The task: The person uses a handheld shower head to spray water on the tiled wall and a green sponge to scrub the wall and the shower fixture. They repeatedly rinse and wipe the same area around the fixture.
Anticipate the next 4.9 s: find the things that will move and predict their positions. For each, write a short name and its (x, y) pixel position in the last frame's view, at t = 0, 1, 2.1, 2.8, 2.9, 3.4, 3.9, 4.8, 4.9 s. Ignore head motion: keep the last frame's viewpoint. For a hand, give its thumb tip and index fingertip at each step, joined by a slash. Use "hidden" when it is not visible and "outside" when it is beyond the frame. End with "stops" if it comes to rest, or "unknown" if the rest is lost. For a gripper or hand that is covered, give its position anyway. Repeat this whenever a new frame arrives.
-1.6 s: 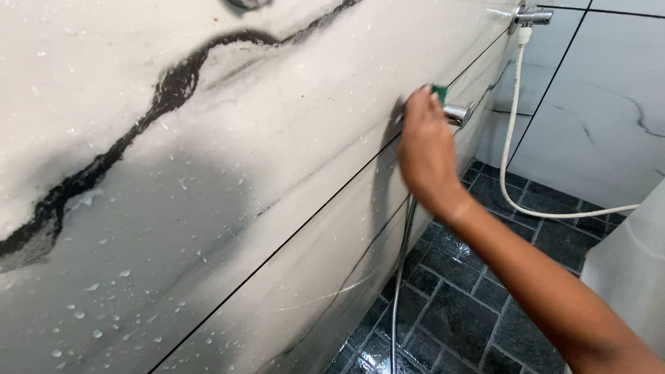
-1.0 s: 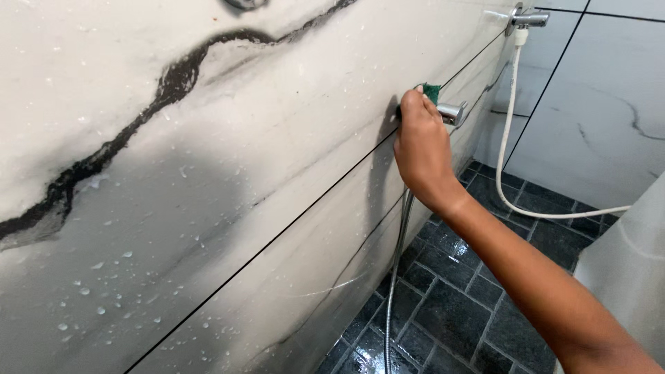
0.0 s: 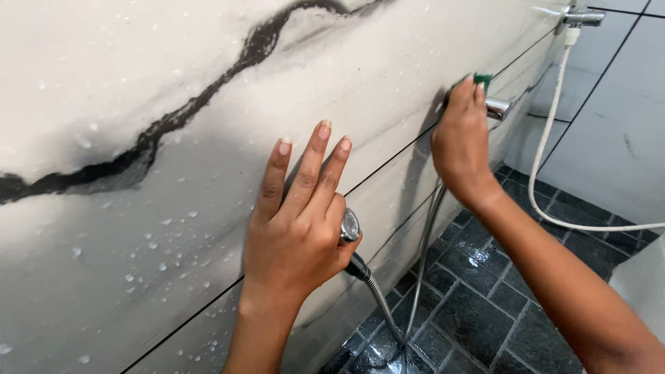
green scouring pad: (481, 82) (490, 78) (487, 81) (464, 74) (478, 64) (481, 93) (448, 116) (465, 80) (473, 67)
right hand: (472, 97)/(474, 78) (470, 94)/(468, 84) (472, 89)/(470, 82) (477, 88)/(489, 47) (473, 79)/(491, 46) (449, 112)/(461, 78) (427, 137)/(451, 118) (436, 79)/(456, 69) (453, 68)/(470, 59)

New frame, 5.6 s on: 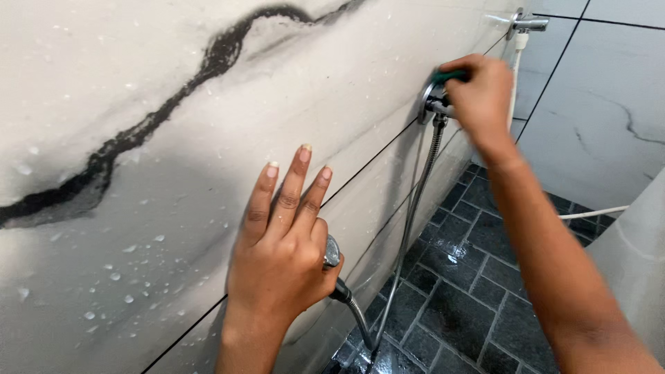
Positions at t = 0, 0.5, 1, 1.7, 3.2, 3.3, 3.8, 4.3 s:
green scouring pad: (449, 77) (430, 107) (435, 100) (473, 88) (474, 96) (474, 88) (472, 108) (469, 127)
left hand: (331, 236)/(309, 248) (328, 235)/(310, 242) (334, 239)/(310, 248) (331, 242)/(308, 250) (335, 245)/(312, 245) (333, 243)/(311, 244) (329, 246)/(310, 252) (335, 253)/(309, 249)
right hand: (453, 81)/(450, 64) (430, 87)/(443, 90) (440, 94)/(447, 94) (488, 77)/(488, 77) (473, 110)/(476, 86) (478, 104)/(477, 83) (485, 108)/(482, 97) (476, 112)/(478, 111)

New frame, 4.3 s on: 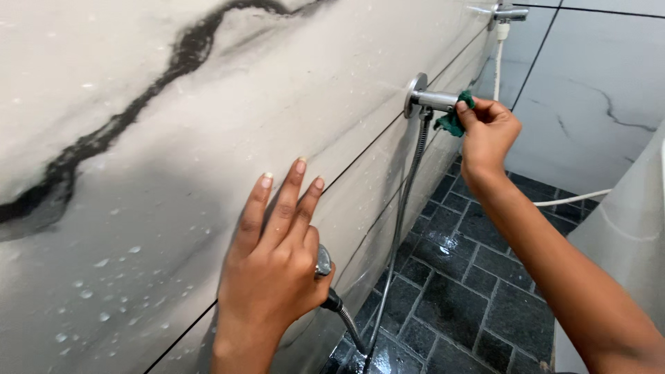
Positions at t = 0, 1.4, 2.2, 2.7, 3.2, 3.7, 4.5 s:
green scouring pad: (454, 117) (449, 124) (452, 117) (455, 114) (448, 120) (450, 121) (460, 105)
left hand: (325, 251)/(298, 249) (316, 249)/(299, 260) stops
right hand: (460, 103)/(461, 101) (455, 110)/(455, 106) (458, 106)/(458, 102) (458, 104)/(455, 102) (455, 104)/(456, 101) (458, 108)/(456, 105) (458, 117)/(453, 96)

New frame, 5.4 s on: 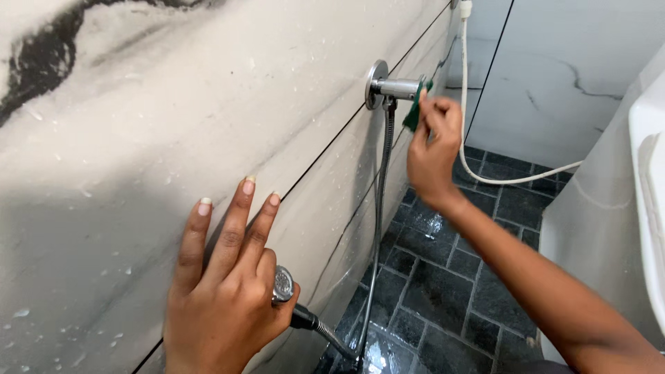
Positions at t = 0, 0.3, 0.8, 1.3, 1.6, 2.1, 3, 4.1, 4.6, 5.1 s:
green scouring pad: (415, 109) (411, 119) (432, 102) (416, 104) (411, 69) (420, 111) (415, 118) (384, 140) (460, 102) (381, 88)
left hand: (280, 265)/(258, 289) (283, 262)/(260, 286) (280, 268)/(260, 286) (288, 275)/(258, 289) (292, 276)/(260, 288) (284, 271)/(262, 284) (284, 269)/(262, 284) (285, 266)/(261, 281) (285, 271)/(263, 269) (287, 273)/(265, 274)
right hand: (424, 112)/(417, 90) (420, 117)/(412, 95) (442, 96)/(439, 77) (416, 97)/(413, 83) (383, 98)/(399, 80) (444, 79)/(428, 92) (407, 80)/(406, 88) (382, 138)/(384, 140) (467, 96)/(473, 94) (384, 99)/(391, 86)

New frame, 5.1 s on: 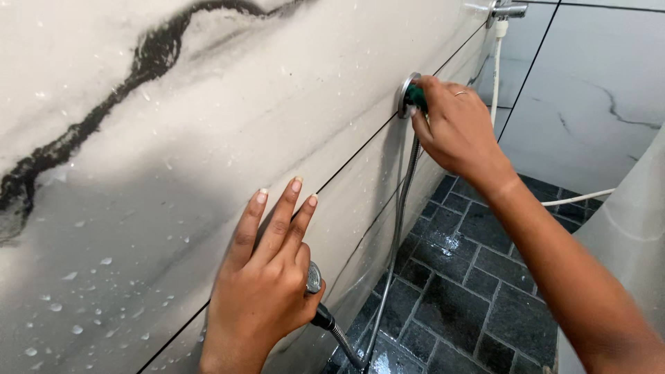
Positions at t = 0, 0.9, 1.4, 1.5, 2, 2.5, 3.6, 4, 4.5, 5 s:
green scouring pad: (416, 96) (413, 95) (450, 97) (458, 97) hidden hidden hidden hidden hidden (457, 95)
chrome handheld shower head with hose: (313, 282) (319, 274) (317, 274) (318, 276) (318, 273) (319, 269) (321, 274) (320, 276) (328, 293) (327, 294)
left hand: (314, 263)/(292, 262) (320, 257)/(295, 251) (314, 253)/(291, 259) (316, 256)/(292, 265) (319, 255)/(293, 263) (318, 253)/(296, 248) (321, 258)/(291, 262) (322, 260)/(292, 268) (322, 267)/(310, 261) (309, 257)/(310, 249)
right hand: (418, 106)/(425, 95) (408, 112)/(428, 88) (419, 112)/(430, 106) (418, 109)/(430, 89) (413, 117)/(428, 86) (416, 124)/(429, 94) (422, 120)/(428, 90) (424, 117)/(427, 95) (423, 113)/(424, 84) (418, 121)/(425, 69)

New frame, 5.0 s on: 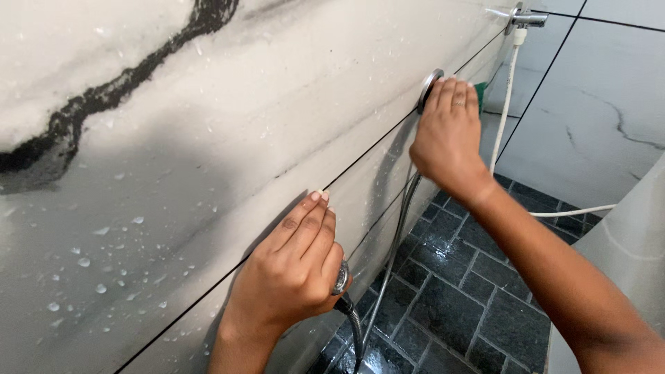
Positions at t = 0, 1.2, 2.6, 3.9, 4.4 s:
green scouring pad: (479, 95) (470, 88) (465, 114) (475, 113) (484, 112)
right hand: (436, 118)/(449, 66) (473, 91)/(449, 91) (489, 106)/(475, 106) (492, 92)/(495, 87) (492, 94)/(514, 78)

